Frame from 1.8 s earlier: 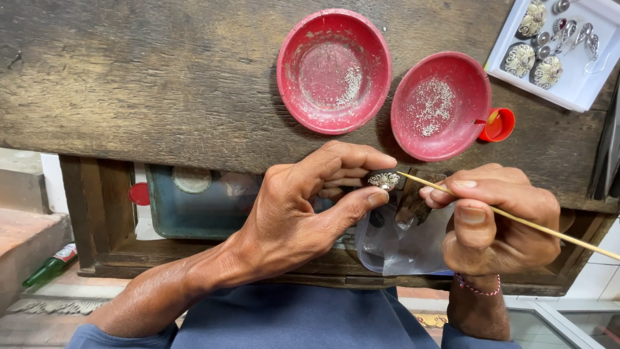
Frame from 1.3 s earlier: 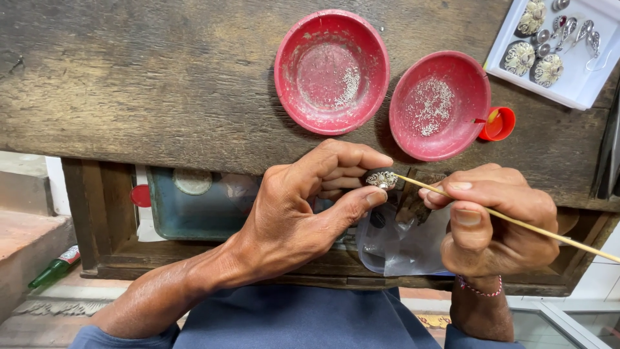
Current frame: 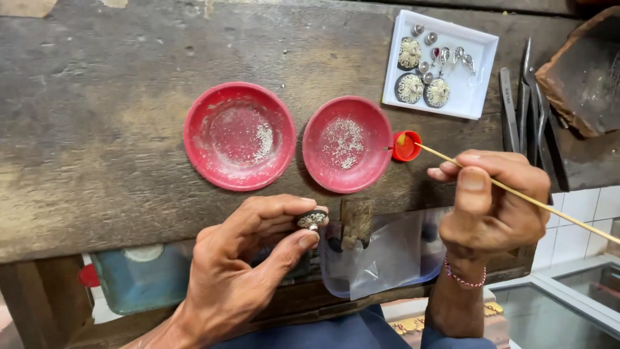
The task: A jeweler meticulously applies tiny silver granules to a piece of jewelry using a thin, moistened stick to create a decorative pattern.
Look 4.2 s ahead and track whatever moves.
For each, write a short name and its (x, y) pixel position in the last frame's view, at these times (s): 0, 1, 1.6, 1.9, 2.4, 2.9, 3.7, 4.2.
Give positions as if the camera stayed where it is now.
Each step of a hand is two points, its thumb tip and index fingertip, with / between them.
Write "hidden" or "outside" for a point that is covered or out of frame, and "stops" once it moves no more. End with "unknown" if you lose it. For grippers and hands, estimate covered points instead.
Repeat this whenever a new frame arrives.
thin wooden stick: (517, 193) (471, 168) (423, 269) (424, 271) (426, 271) (420, 275) (425, 261) (432, 255)
right hand: (476, 165)/(475, 161) (456, 150)/(453, 150) (386, 248)/(389, 231) (378, 244)/(378, 231) (375, 243)/(373, 229) (370, 247)/(369, 232) (376, 239)/(372, 224) (388, 241)/(394, 224)

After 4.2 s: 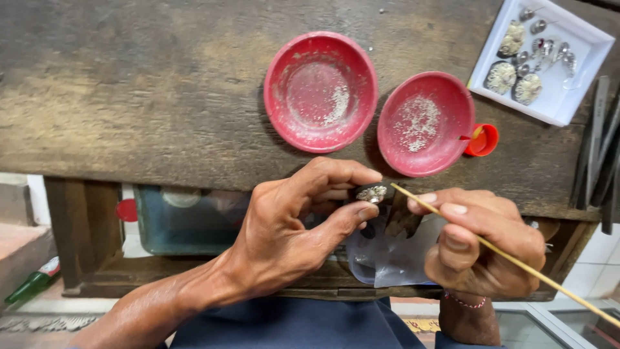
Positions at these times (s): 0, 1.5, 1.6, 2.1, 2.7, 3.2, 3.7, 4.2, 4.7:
thin wooden stick: (507, 255) (506, 190) (506, 190) (505, 190) (508, 189) (493, 208) (492, 220) stops
right hand: (460, 232)/(462, 216) (476, 168)/(470, 166) (475, 168)/(470, 165) (474, 166)/(469, 166) (474, 164)/(468, 162) (485, 200)/(473, 191) (464, 207)/(458, 198) (460, 204)/(451, 198) (460, 207)/(451, 200)

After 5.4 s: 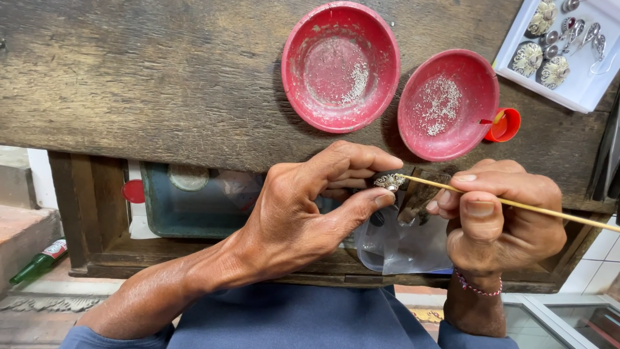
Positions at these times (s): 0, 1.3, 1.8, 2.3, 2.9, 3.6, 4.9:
thin wooden stick: (511, 203) (509, 206) (509, 206) (508, 206) (508, 206) (548, 196) (531, 193)
right hand: (480, 188)/(471, 182) (480, 191)/(467, 184) (479, 191)/(466, 183) (481, 191)/(466, 183) (477, 192)/(467, 185) (514, 170)/(496, 164) (489, 159)/(488, 157)

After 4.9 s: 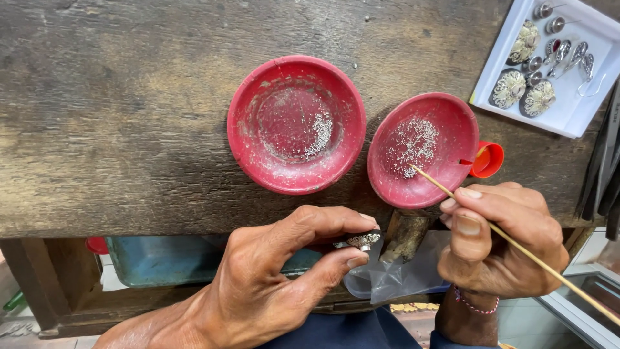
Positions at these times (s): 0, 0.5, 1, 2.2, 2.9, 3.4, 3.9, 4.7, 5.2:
ornate silver jewelry piece on dark base: (359, 239) (359, 239) (359, 239) (359, 240) (360, 239) (359, 239) (360, 239) (360, 244) (360, 255)
thin wooden stick: (515, 244) (515, 245) (513, 244) (509, 242) (509, 244) (505, 244) (503, 244) (500, 250) (494, 266)
left hand: (362, 260)/(367, 224) (362, 259)/(368, 224) (361, 259)/(366, 224) (361, 259)/(366, 224) (360, 260)/(367, 223) (361, 259)/(366, 224) (360, 260)/(367, 223) (361, 264)/(364, 224) (359, 274)/(364, 238)
right hand: (470, 205)/(470, 198) (474, 211)/(471, 202) (471, 208)/(468, 202) (467, 209)/(463, 199) (464, 210)/(463, 201) (460, 210)/(457, 201) (458, 211)/(455, 198) (489, 248)/(484, 229) (461, 253)/(452, 234)

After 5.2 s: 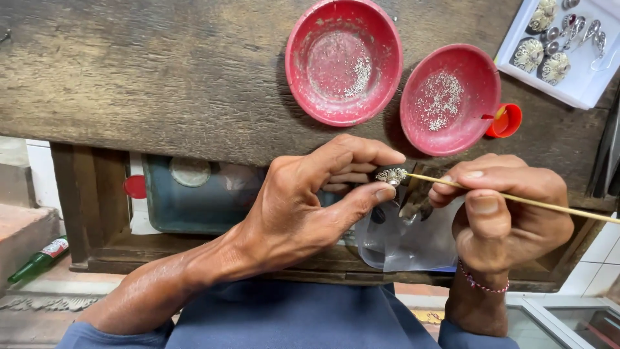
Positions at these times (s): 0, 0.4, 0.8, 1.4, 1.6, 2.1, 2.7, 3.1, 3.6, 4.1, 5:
thin wooden stick: (513, 198) (513, 195) (512, 194) (511, 198) (510, 198) (509, 197) (510, 197) (507, 198) (506, 199) (505, 210) (508, 203)
right hand: (483, 185)/(474, 176) (480, 186)/(470, 175) (485, 186)/(474, 176) (477, 190)/(471, 178) (476, 190)/(470, 178) (475, 189)/(468, 177) (481, 190)/(469, 176) (476, 189)/(468, 177) (473, 192)/(468, 178) (466, 199)/(464, 189) (472, 190)/(467, 181)

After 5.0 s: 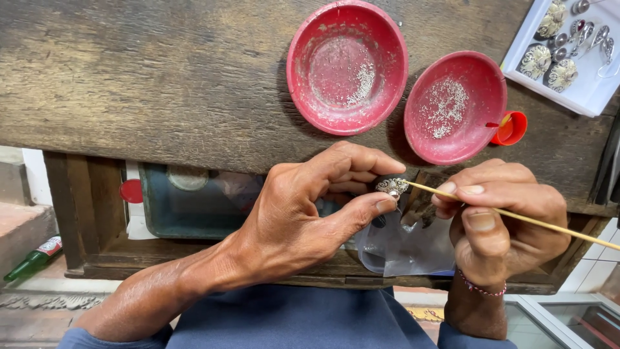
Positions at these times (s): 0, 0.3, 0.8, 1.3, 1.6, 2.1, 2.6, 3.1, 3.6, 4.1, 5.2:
ornate silver jewelry piece on dark base: (391, 186) (392, 186) (393, 186) (393, 186) (392, 186) (392, 185) (393, 186) (393, 185) (394, 185) (396, 185) (402, 178)
thin wooden stick: (513, 215) (512, 216) (512, 215) (511, 216) (510, 216) (511, 217) (511, 217) (509, 216) (513, 217) (516, 214) outside
right hand: (477, 202)/(472, 192) (475, 202)/(471, 193) (476, 202)/(471, 193) (473, 203)/(469, 192) (473, 203)/(469, 192) (474, 202)/(469, 193) (474, 205)/(472, 194) (474, 204)/(468, 192) (474, 204)/(470, 192) (484, 200)/(478, 192) (596, 155)/(583, 153)

